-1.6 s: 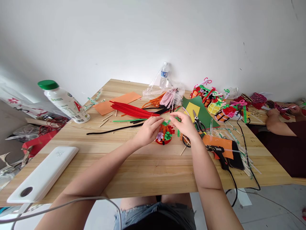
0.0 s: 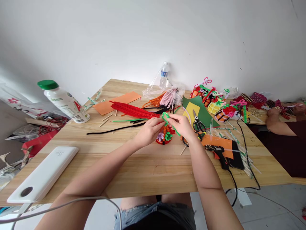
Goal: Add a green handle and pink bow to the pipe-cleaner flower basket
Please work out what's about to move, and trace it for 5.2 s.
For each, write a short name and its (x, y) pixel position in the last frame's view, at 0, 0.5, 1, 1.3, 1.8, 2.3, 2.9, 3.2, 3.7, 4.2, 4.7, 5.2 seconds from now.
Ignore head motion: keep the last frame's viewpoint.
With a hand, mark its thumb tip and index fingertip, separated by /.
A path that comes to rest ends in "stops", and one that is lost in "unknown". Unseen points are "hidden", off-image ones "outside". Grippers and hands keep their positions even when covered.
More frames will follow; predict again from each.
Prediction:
pink pipe cleaner: hidden hidden hidden hidden hidden hidden (167, 85) (128, 112) (150, 128) (156, 133) (159, 127) (160, 127)
left hand: (161, 129)/(169, 123) (161, 128)/(167, 122) (161, 128)/(167, 122) (161, 128)/(167, 122) (161, 128)/(167, 121) (153, 118)/(158, 113) (150, 120)/(150, 100) (133, 128)/(134, 100) (152, 125)/(158, 128) (153, 125)/(156, 123) (152, 124)/(143, 101) (162, 129)/(163, 135)
right hand: (167, 119)/(164, 117) (170, 117)/(168, 120) (173, 117)/(171, 121) (173, 117)/(171, 118) (174, 109)/(172, 108) (167, 107)/(167, 108) (220, 119)/(223, 124) (203, 130)/(206, 133) (168, 134)/(166, 132) (160, 135)/(156, 135) (158, 131)/(161, 135) (162, 129)/(159, 132)

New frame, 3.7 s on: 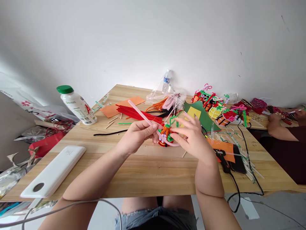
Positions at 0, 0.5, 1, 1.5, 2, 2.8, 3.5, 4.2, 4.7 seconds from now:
pink pipe cleaner: (155, 129) (161, 133) (163, 128) (164, 128) (165, 128) (160, 125) (161, 128) (165, 134) (167, 131)
left hand: (158, 126)/(162, 129) (159, 126)/(161, 125) (157, 125)/(150, 105) (166, 130)/(166, 136) (163, 127)/(164, 128) (164, 127)/(164, 128) (162, 127)/(160, 128) (165, 135)/(162, 135) (165, 133)/(160, 134)
right hand: (171, 135)/(169, 133) (164, 135)/(160, 135) (162, 132)/(164, 136) (166, 130)/(163, 133) (165, 126)/(158, 121) (163, 135)/(162, 124) (176, 127)/(174, 130) (173, 125)/(173, 128) (169, 126)/(171, 125)

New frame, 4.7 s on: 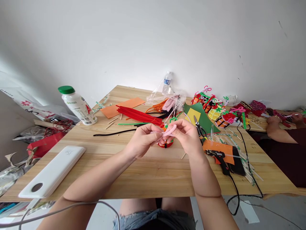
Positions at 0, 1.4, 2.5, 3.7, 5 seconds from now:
pink pipe cleaner: (166, 132) (166, 132) (165, 138) (164, 153) (159, 128)
left hand: (165, 134)/(159, 135) (165, 136)/(166, 137) (169, 145)/(164, 150) (161, 157)/(159, 163) (156, 132)/(155, 139)
right hand: (169, 127)/(170, 126) (166, 132)/(166, 125) (165, 141)/(162, 133) (160, 154)/(163, 156) (160, 136)/(157, 139)

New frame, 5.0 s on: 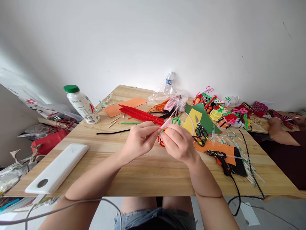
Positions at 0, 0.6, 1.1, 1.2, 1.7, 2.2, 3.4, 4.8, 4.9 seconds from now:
pink pipe cleaner: (163, 127) (171, 140) (167, 126) (167, 127) (166, 126) (158, 127) (164, 129) (167, 139) (167, 140)
left hand: (159, 131)/(158, 139) (163, 145)/(172, 146) (163, 133)/(169, 131) (165, 133)/(170, 134) (166, 129)/(167, 132) (161, 125)/(158, 128) (165, 133)/(162, 133) (170, 143)/(164, 142) (171, 146)/(166, 145)
right hand: (163, 136)/(160, 139) (169, 136)/(171, 140) (165, 131)/(167, 138) (167, 131)/(167, 137) (168, 129)/(170, 128) (166, 133)/(165, 139) (157, 140)/(160, 139) (174, 129)/(170, 136) (171, 130)/(169, 138)

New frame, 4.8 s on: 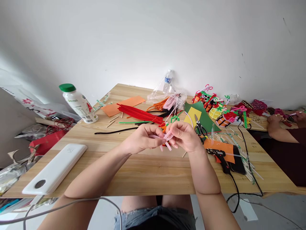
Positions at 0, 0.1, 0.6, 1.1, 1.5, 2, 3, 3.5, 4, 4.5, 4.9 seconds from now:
pink pipe cleaner: (165, 138) (165, 139) (165, 136) (165, 130) (162, 123) (163, 132) (165, 141) (167, 141) (170, 136) (167, 130) (168, 132)
left hand: (168, 143)/(163, 142) (170, 145)/(164, 144) (166, 136)/(157, 137) (165, 132)/(158, 134) (166, 129)/(167, 125) (168, 138)/(166, 138) (169, 142)/(169, 150) (171, 142)/(170, 149) (172, 140)/(174, 143) (172, 134)/(169, 136) (171, 136)/(170, 138)
right hand: (172, 128)/(169, 135) (169, 129)/(168, 137) (170, 127)/(169, 135) (169, 126)/(167, 132) (175, 119)/(174, 125) (168, 125)/(165, 123) (167, 130)/(167, 136) (168, 132)/(171, 136) (170, 125)/(167, 129) (169, 131)/(169, 132) (171, 134)/(169, 135)

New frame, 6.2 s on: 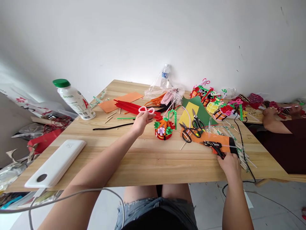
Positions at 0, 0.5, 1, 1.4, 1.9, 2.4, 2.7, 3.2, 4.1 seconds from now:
green twisted pipe-cleaner handle: (173, 112) (173, 112) (173, 112) (173, 112) (166, 116) (167, 116) stops
pink pipe cleaner: (146, 111) (152, 115) (152, 116) (150, 113) (154, 110) (155, 110) (156, 111) stops
black hot glue gun: (217, 148) (219, 146) (236, 142) (211, 137) (188, 124) (189, 121) (191, 123) stops
left hand: (149, 109)/(151, 113) (154, 113)/(154, 119) (155, 115)/(153, 121) (152, 112)/(152, 118) (156, 110)/(159, 113) (156, 109)/(161, 114) (157, 111)/(161, 114) stops
right hand: (219, 155)/(225, 154) (221, 155)/(223, 152) (228, 153)/(232, 152) (208, 148)/(205, 143) (187, 131)/(182, 130) (187, 129)/(182, 130) (189, 131)/(185, 133) (187, 132)/(185, 134) (186, 134)/(185, 134)

